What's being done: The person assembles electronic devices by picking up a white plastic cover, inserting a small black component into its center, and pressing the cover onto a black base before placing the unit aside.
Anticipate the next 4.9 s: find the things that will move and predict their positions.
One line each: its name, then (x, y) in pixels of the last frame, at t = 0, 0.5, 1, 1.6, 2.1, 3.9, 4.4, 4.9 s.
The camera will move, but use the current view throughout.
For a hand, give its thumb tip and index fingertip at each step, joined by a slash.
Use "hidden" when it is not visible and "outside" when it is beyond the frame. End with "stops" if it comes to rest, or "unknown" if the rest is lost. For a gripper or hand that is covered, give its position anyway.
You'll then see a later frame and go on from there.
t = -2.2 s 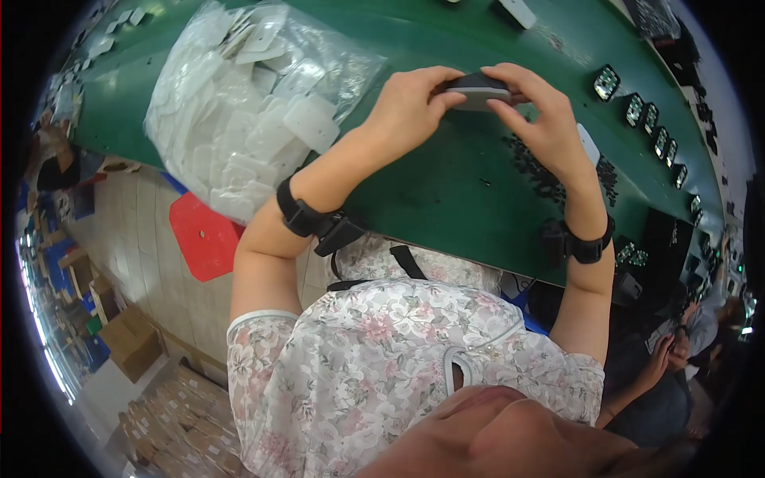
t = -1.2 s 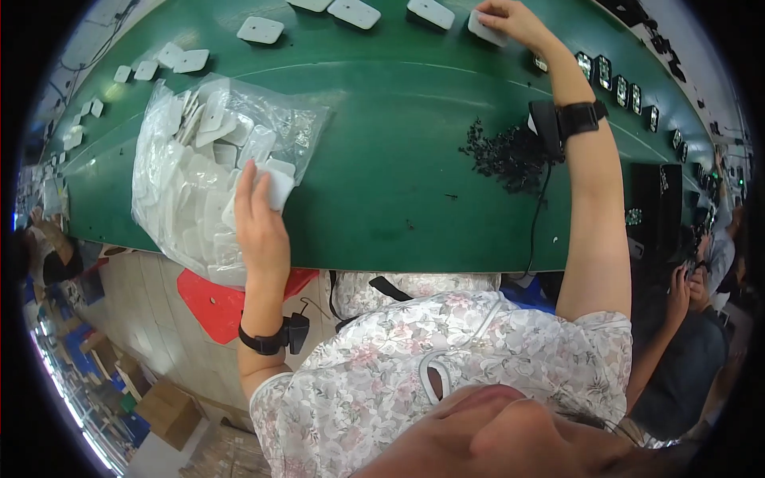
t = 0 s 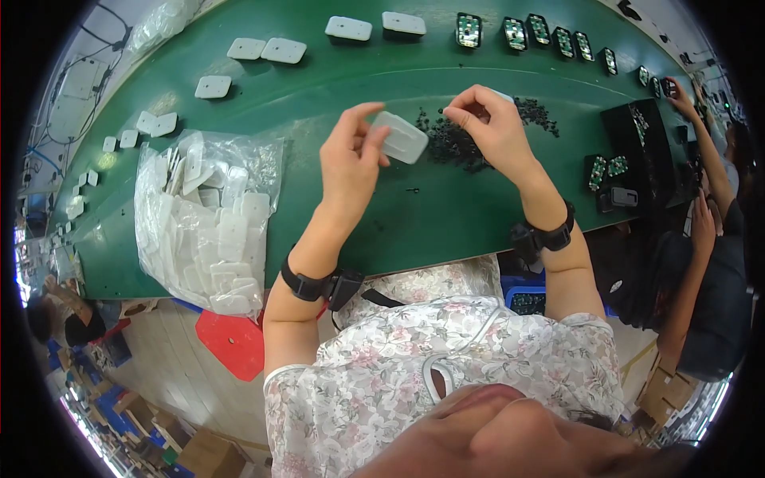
white plastic cover: (399, 137) (414, 162) (409, 130) (404, 129) (409, 136) hidden hidden (378, 100)
black base with circuit board: (469, 30) (469, 30) (469, 30) (469, 30) (469, 30) (353, 126) (353, 114) (362, 98)
small black component: (441, 110) (411, 131) (404, 134) (400, 134) (399, 139) hidden hidden (377, 94)
left hand: (386, 127)/(384, 119) (397, 140)/(402, 133) (395, 139)/(396, 126) (395, 134)/(390, 137) (394, 140)/(396, 137) (330, 158)/(346, 120) (338, 132)/(330, 111) (362, 115)/(368, 111)
right hand: (445, 115)/(453, 110) (419, 134)/(421, 131) (421, 136)/(427, 133) (415, 135)/(426, 122) (410, 146)/(424, 136) (386, 125)/(357, 111) (365, 125)/(349, 94) (399, 95)/(390, 67)

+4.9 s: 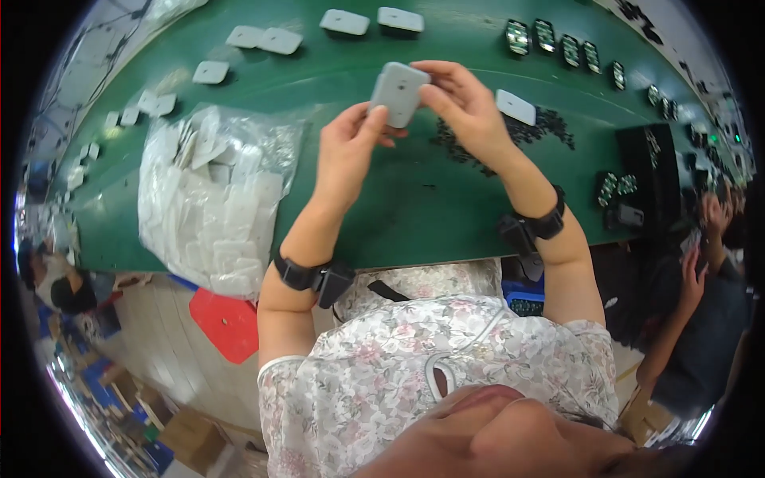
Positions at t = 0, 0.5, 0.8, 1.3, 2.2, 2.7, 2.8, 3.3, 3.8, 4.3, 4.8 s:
white plastic cover: (398, 94) (408, 95) (446, 37) (471, 29) (436, 29) stops
black base with circuit board: (385, 91) (391, 89) (438, 33) (459, 37) (435, 39) stops
white plastic cover: hidden hidden hidden hidden (346, 132) (410, 124) (417, 126) (418, 131) (420, 133) (420, 123) (416, 131)
small black component: hidden hidden hidden hidden hidden hidden (455, 115) (418, 126) (410, 133) (411, 135) (389, 128)
left hand: (382, 108)/(387, 104) (397, 110)/(398, 101) (385, 158)/(373, 128) (239, 184)/(237, 173) (325, 139)/(329, 110) (395, 122)/(405, 111) (405, 130)/(413, 116) (410, 136)/(416, 123) (408, 140)/(413, 122) (410, 140)/(410, 136) (405, 142)/(404, 145)
right hand: (423, 93)/(415, 64) (420, 94)/(419, 63) (459, 36)/(441, 14) (472, 20)/(464, 15) (499, 145)/(503, 137) (484, 119)/(486, 117) (465, 113)/(464, 113) (432, 128)/(436, 123) (429, 136)/(429, 130) (428, 134)/(433, 133) (424, 140)/(433, 119)

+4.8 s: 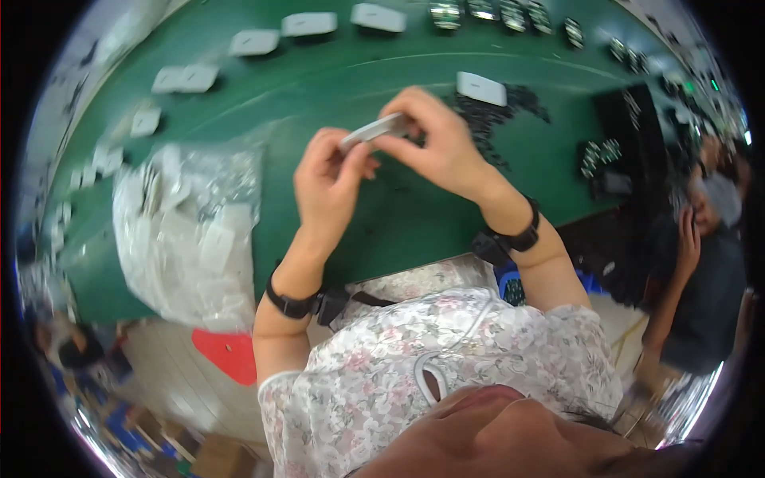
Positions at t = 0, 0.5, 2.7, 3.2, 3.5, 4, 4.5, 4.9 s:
white plastic cover: (374, 130) (339, 131) hidden (318, 127) (297, 134) (299, 141) (402, 13) (403, 8)
black base with circuit board: (446, 13) (446, 13) (333, 125) (309, 113) (289, 122) (290, 128) (390, 6) (401, 20)
small black component: (347, 131) (329, 128) hidden hidden hidden hidden hidden hidden
left hand: (365, 144)/(364, 147) (309, 124)/(314, 116) (333, 152)/(319, 122) (343, 129)/(340, 124) (336, 130)/(336, 126) (345, 131)/(344, 128) (235, 230)/(214, 226) (224, 235)/(209, 227)
right hand: (384, 139)/(389, 115) (400, 80)/(411, 66) (361, 119)/(334, 97) (354, 104)/(342, 70) (340, 102)/(331, 68) (341, 104)/(330, 70) (417, 2)/outside (404, 4)/outside

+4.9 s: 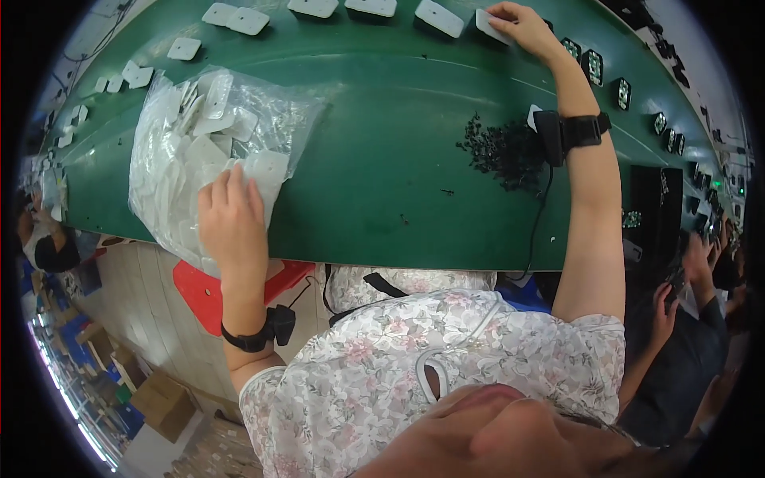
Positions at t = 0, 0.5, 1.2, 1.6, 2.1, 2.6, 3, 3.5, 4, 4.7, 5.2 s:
white plastic cover: (494, 25) (468, 19) stops
black base with circuit board: (486, 35) (462, 30) stops
white plastic cover: hidden hidden (446, 120) (449, 127) (448, 129) (454, 120) (448, 123) (431, 114) (375, 109) (400, 120) (411, 110)
black base with circuit board: (570, 50) (570, 50) (570, 50) (570, 50) (570, 50) (570, 50) (570, 50) (570, 50) (505, 19) (409, 98) (406, 111)
small black component: hidden hidden hidden (458, 125) (449, 130) (445, 125) (445, 131) (420, 108) hidden hidden hidden
left hand: (251, 180)/(238, 166) (194, 169)/(191, 170) (434, 119)/(443, 110) (438, 131)/(450, 113) (436, 133)/(445, 121) (439, 131)/(440, 122) (436, 126)/(432, 126) (401, 99)/(410, 99) (378, 100)/(356, 83) (368, 122)/(384, 84) (360, 134)/(392, 103)
right hand: (490, 21)/(489, 13) (535, 103)/(540, 93) (504, 108)/(507, 115) (467, 121)/(459, 104) (459, 133)/(463, 127) (455, 132)/(462, 131) (460, 125)/(474, 107) (458, 91)/(465, 81) (501, 19)/(512, 6) (426, 107)/(418, 79) (417, 124)/(404, 99)

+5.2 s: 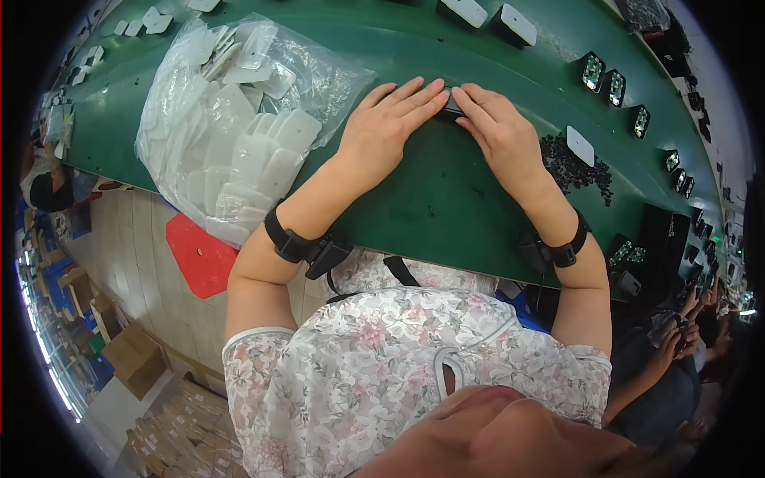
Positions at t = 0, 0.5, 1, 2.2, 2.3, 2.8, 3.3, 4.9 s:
white plastic cover: (461, 104) (475, 97) (496, 86) hidden hidden hidden hidden hidden
black base with circuit board: (452, 104) (473, 83) (487, 64) hidden hidden hidden hidden hidden
white plastic cover: hidden hidden hidden hidden hidden (465, 99) (461, 108) (492, 124)
left hand: (402, 116)/(443, 93) (456, 102)/(448, 85) (454, 116)/(448, 95) (237, 137)/(235, 121) (237, 128)/(234, 102) (445, 95)/(457, 85) (453, 103)/(466, 87) (481, 134)/(480, 131)
right hand: (462, 119)/(457, 91) (483, 100)/(482, 62) (510, 91)/(514, 50) (587, 85)/(592, 77) (583, 134)/(593, 131) (557, 151)/(562, 152) (498, 118)/(498, 117) (492, 137)/(498, 139)

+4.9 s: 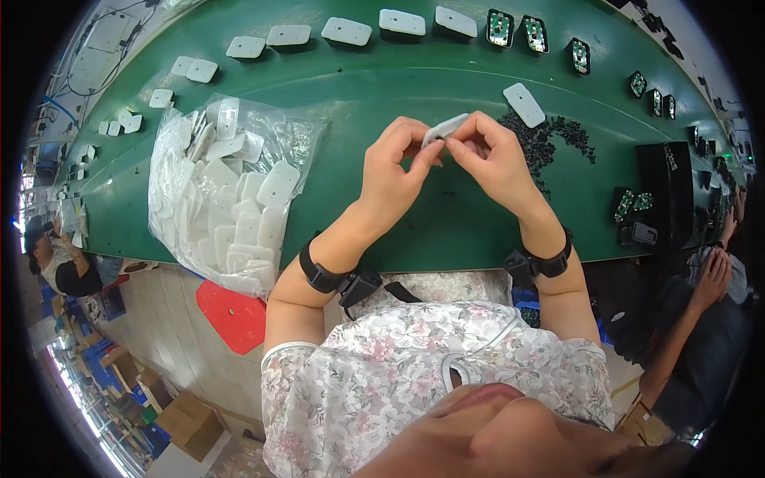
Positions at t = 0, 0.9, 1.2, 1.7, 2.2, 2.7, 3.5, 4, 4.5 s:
white plastic cover: (445, 129) (418, 124) (386, 129) (385, 124) (391, 144) (395, 144) (402, 144) (491, 43) (479, 42)
black base with circuit board: (500, 29) (500, 29) (492, 29) (460, 90) (403, 122) (403, 129) (399, 122) (479, 35) (474, 54)
small black component: (440, 139) (407, 121) (379, 123) (386, 121) hidden hidden hidden hidden hidden
left hand: (436, 142)/(435, 139) (390, 113)/(399, 113) (371, 106)/(375, 102) (391, 143)/(375, 110) (366, 147)/(383, 109) (379, 159)/(390, 121) (406, 146)/(404, 134) (273, 203)/(286, 175) (258, 210)/(275, 174)
right hand: (450, 141)/(457, 141) (459, 88)/(471, 76) (478, 11)/(500, 1) (469, 98)/(470, 65) (428, 123)/(406, 98) (430, 127)/(400, 108) (426, 130)/(414, 96) (496, 32)/(488, 17) (472, 34)/(462, 23)

